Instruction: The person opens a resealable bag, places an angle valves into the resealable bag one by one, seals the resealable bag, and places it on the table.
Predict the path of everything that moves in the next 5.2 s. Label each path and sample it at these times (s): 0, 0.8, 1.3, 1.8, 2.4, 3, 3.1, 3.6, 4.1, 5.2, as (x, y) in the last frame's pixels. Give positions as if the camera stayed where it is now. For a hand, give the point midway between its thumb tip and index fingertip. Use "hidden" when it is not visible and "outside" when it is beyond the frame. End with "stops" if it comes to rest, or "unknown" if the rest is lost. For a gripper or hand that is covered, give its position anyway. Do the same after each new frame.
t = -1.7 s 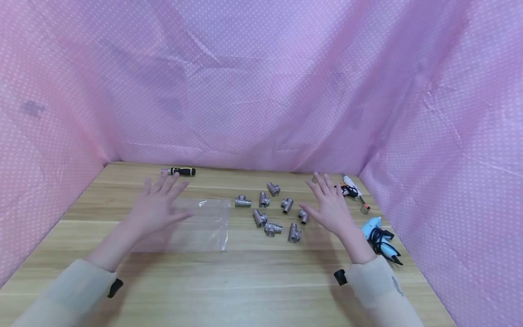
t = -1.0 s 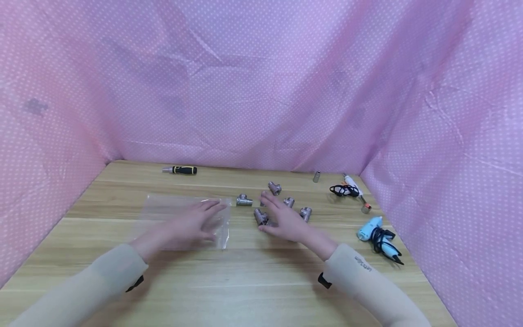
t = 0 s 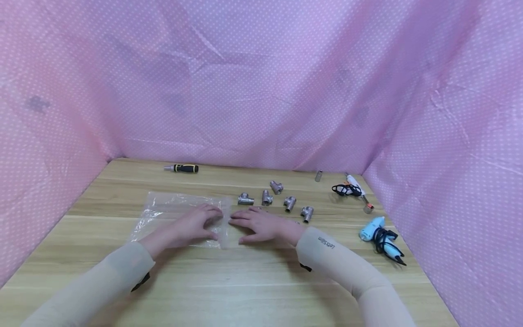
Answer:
clear resealable bag: (182, 220) (183, 219) (187, 222) (189, 227) (194, 228) (197, 230) (197, 230) (198, 224) stops
left hand: (218, 227) (217, 226) (212, 224) (205, 223) (208, 219) (203, 216) (201, 216) (209, 213) stops
right hand: (231, 233) (232, 235) (228, 235) (232, 229) (230, 220) (240, 221) (241, 220) (245, 217) (263, 215) (267, 227)

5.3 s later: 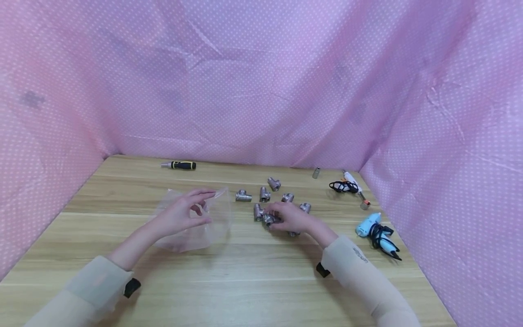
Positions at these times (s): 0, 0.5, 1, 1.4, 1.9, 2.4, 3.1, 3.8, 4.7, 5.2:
clear resealable bag: (193, 222) (196, 221) (197, 225) (198, 230) (201, 233) (203, 227) (206, 225) (207, 225) (204, 226) (201, 226)
metal angle valve: (270, 219) (254, 209) (237, 212) (238, 210) (239, 210) (222, 230) stops
metal angle valve: (258, 213) (258, 213) (258, 213) (258, 213) (258, 213) (258, 213) (258, 213) (262, 205) (243, 202) (230, 212)
right hand: (264, 221) (248, 210) (231, 215) (231, 214) (232, 215) (236, 211) (254, 213) (257, 206) (238, 205) (225, 215)

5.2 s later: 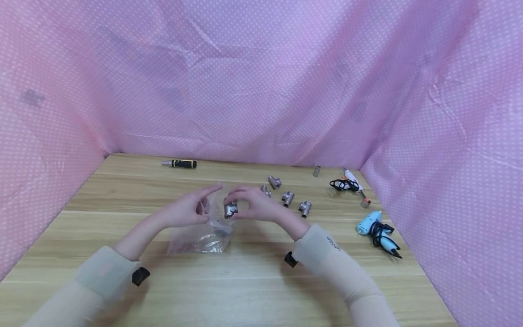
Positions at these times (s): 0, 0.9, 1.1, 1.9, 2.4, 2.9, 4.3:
metal angle valve: (230, 210) (222, 219) (222, 219) (223, 218) (222, 219) (223, 218) hidden
metal angle valve: (294, 229) (294, 229) (294, 229) (293, 225) (295, 226) (294, 221) (229, 210)
right hand: (225, 213) (235, 211) (251, 206) (288, 227) (287, 231) (287, 224) (223, 213)

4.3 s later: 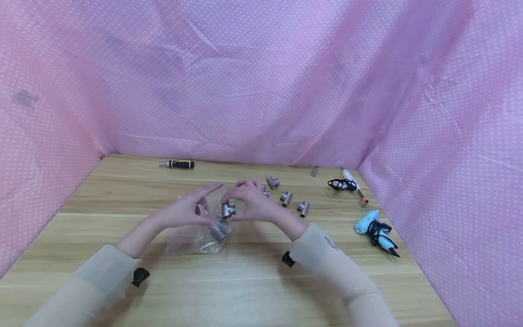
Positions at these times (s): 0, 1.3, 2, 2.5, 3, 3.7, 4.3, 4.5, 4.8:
metal angle valve: (303, 208) (303, 208) (304, 207) (300, 199) (278, 185) (223, 195) (220, 211) (225, 217) (228, 219)
right hand: (222, 214) (284, 204) (299, 211) (296, 202) (273, 187) (219, 201) (215, 211) (220, 205) (242, 195)

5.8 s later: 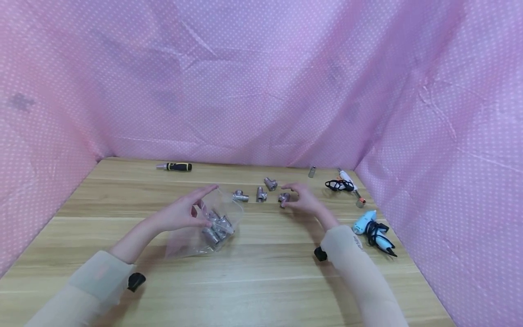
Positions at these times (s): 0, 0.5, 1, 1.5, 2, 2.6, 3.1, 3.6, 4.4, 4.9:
metal angle valve: (284, 199) (283, 198) (277, 192) (255, 194) (224, 212) (227, 218) stops
right hand: (280, 197) (279, 200) (273, 195) (251, 197) (222, 216) (235, 205) (263, 190) (263, 192) (256, 195) (262, 189)

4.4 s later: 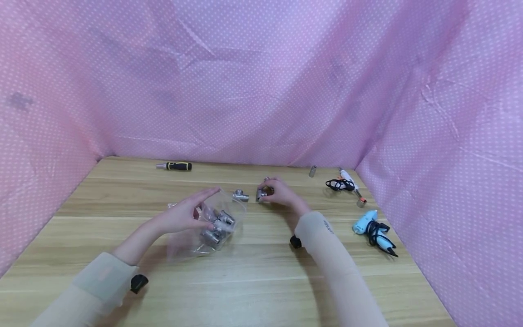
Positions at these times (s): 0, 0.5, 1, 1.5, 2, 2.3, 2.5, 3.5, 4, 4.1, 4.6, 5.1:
clear resealable bag: (204, 227) (205, 227) (205, 228) (203, 228) (203, 233) (206, 236) (207, 236) (206, 238) (205, 236) (205, 234) (206, 236) (206, 238)
metal angle valve: (261, 194) (268, 189) (260, 189) (238, 201) (228, 222) (233, 223) (233, 225) (232, 225) (230, 223) (230, 220) (230, 222) (230, 225)
metal angle valve: (240, 196) (240, 196) (240, 196) (240, 196) (240, 196) (240, 196) (240, 196) (242, 199) (242, 198) (244, 196) (252, 190) (256, 188)
right hand: (257, 195) (263, 189) (255, 189) (232, 204) (221, 223) (232, 216) (243, 208) (240, 198) (241, 201) (243, 200) (252, 193) (256, 189)

